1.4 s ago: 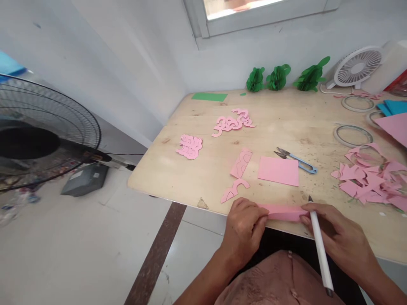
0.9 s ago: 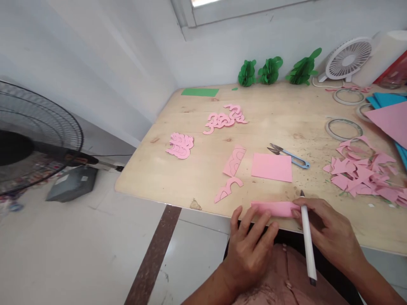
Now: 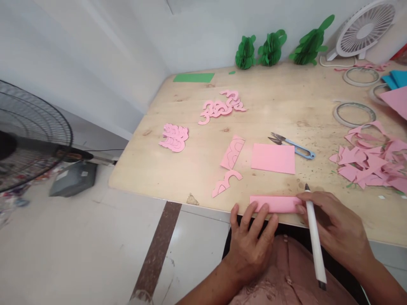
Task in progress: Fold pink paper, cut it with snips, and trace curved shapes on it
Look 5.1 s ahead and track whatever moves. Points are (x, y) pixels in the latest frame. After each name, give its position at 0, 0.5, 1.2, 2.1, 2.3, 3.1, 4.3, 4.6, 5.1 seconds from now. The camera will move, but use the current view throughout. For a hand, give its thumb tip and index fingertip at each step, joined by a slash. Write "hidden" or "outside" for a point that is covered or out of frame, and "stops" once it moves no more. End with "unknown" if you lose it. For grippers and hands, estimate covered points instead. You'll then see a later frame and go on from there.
white marker pen: (315, 238) (315, 239) (318, 241) (307, 259) (307, 258) (305, 256) (299, 257) (320, 261) (312, 262)
right hand: (300, 208)/(297, 200) (300, 209)/(298, 201) (302, 210)/(299, 201) (295, 230)/(282, 222) (295, 228)/(281, 218) (294, 226)/(282, 216) (291, 229)/(277, 221) (311, 231)/(297, 227) (303, 232)/(288, 226)

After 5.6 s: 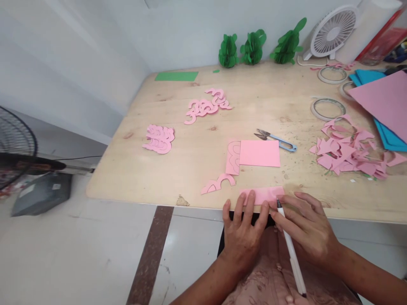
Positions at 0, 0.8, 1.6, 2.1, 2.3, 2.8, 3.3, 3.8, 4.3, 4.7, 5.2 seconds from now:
white marker pen: (291, 248) (293, 244) (293, 242) (291, 246) (285, 246) (308, 242) (310, 244) (309, 243) (296, 241) (284, 239) (271, 224)
folded plain pink paper strip: (262, 197) (262, 197) (262, 197) (262, 196) (262, 196) (262, 196) (262, 196) (262, 196) (257, 198) (253, 197) (246, 193)
left hand: (262, 220)/(266, 204) (260, 219)/(266, 204) (228, 219)/(239, 203) (257, 231)/(267, 216) (256, 230)/(265, 217) (255, 230)/(264, 217) (257, 234)/(267, 220) (241, 227)/(251, 210) (238, 216)/(248, 211) (227, 210)/(235, 203) (221, 182)/(221, 179)
right hand: (286, 221)/(271, 216) (288, 220)/(272, 213) (288, 219)/(273, 215) (283, 222)/(270, 216) (282, 223)/(266, 216) (299, 219)/(286, 213) (298, 220)/(288, 215) (296, 218)/(287, 216) (288, 222)/(275, 217) (278, 217)/(265, 208) (270, 204)/(257, 196)

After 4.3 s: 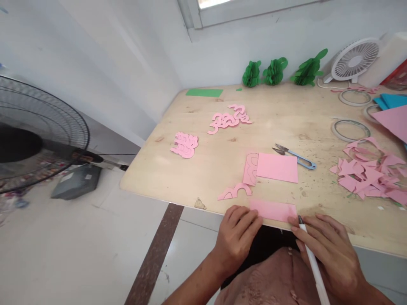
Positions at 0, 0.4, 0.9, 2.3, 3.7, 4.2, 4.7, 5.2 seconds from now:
white marker pen: (314, 263) (300, 257) (287, 240) (321, 233) (320, 227) (319, 220) (321, 224) (321, 216)
folded plain pink paper strip: (273, 210) (269, 209) (261, 204) hidden (273, 199) stops
curved pink paper template: (234, 191) (234, 191) (239, 188) (272, 204) (266, 199) (266, 200) (267, 200) (267, 204)
left hand: (253, 226)/(263, 222) (243, 218)/(252, 212) (238, 190)/(238, 188) (273, 196)/(264, 192) (271, 197)/(268, 198) (270, 199)/(268, 197) (273, 203)/(269, 195) (272, 207)/(263, 198)
right hand: (304, 241)/(291, 233) (294, 233)/(281, 222) (286, 218)/(273, 208) (274, 203)/(278, 193) (277, 202)/(277, 194) stops

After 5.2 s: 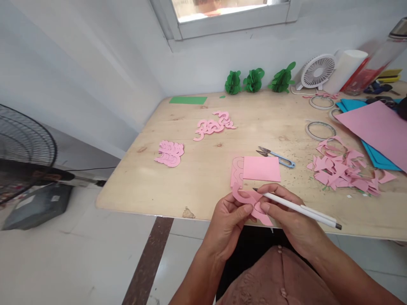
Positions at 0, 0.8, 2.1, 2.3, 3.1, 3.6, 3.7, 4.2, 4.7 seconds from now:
white marker pen: (299, 209) (295, 213) (298, 229) (300, 225) stops
folded plain pink paper strip: (256, 198) (256, 198) (256, 198) (256, 198) (258, 203) (229, 182) (223, 177) (215, 172) (206, 167)
curved pink paper template: (252, 204) (250, 204) (254, 206) (249, 201) (246, 207) (223, 189) (216, 184) (205, 178) (193, 171)
pink strip with traced curves: (237, 171) (237, 171) (237, 171) (237, 171) (237, 171) (237, 169) (232, 166) (227, 166) (209, 157)
left hand: (256, 206)/(248, 199) (253, 204)/(246, 196) (252, 201)/(250, 204) (250, 199)/(248, 204) (240, 199)/(245, 194) (214, 183)/(214, 184) (209, 179)/(208, 178) (232, 189)/(234, 170) (245, 181)/(250, 171)
right hand: (261, 204)/(259, 195) (272, 196)/(268, 185) (264, 212)/(259, 204) (271, 206)/(267, 198) (276, 204)/(272, 195) (277, 204)/(273, 195) (277, 203)/(274, 195) stops

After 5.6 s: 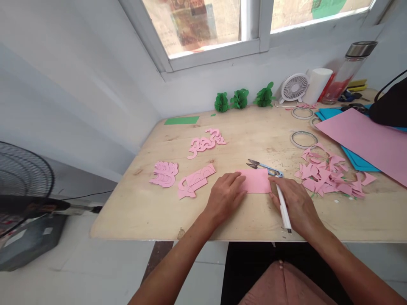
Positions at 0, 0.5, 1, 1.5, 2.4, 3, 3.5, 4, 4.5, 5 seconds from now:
white marker pen: (283, 206) (280, 208) (283, 205) (285, 204) (297, 214) (329, 244) (365, 264) (362, 269) (307, 265) (296, 263)
pink rectangular paper sheet: (254, 180) (255, 181) (256, 182) (255, 188) (257, 195) (277, 205) (295, 208) (286, 221) (273, 225) (265, 223)
pink rectangular paper sheet: hidden hidden hidden hidden (256, 201) (252, 186) stops
left hand: (244, 191)/(246, 180) (251, 193)/(254, 173) (250, 191)/(256, 178) (246, 190)/(250, 176) (243, 186)/(239, 173) (239, 181)/(246, 178) (254, 204)/(254, 193) (265, 241)/(280, 231) (256, 236)/(266, 233) (232, 218)/(239, 212)
right hand: (274, 193)/(269, 181) (273, 195)/(265, 183) (274, 193)/(270, 180) (274, 191)/(272, 179) (275, 198)/(275, 189) (292, 215)/(298, 205) (319, 220)/(324, 213) (309, 233)/(309, 222) (289, 241)/(285, 224) (286, 236)/(271, 228)

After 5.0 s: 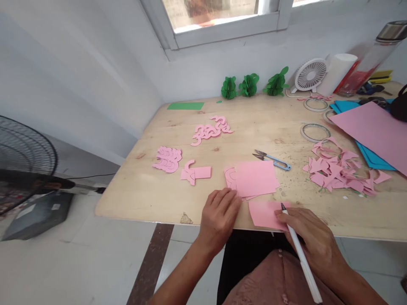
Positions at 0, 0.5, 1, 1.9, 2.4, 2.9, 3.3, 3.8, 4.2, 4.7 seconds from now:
white marker pen: (301, 254) (289, 250) (290, 250) (305, 248) (296, 245) (292, 240) (291, 239) (289, 238) stops
pink rectangular paper sheet: (270, 214) (263, 212) (262, 214) (260, 213) stops
left hand: (236, 207)/(244, 202) (219, 187)/(227, 184) (246, 223)/(255, 221) (244, 217)/(248, 205) (258, 242)/(267, 230) (262, 242)/(266, 224) stops
right hand: (291, 228)/(276, 219) (278, 225)/(266, 218) (277, 226)/(267, 218) (280, 215)/(279, 213) (278, 215)/(276, 214) (276, 212)/(274, 210) stops

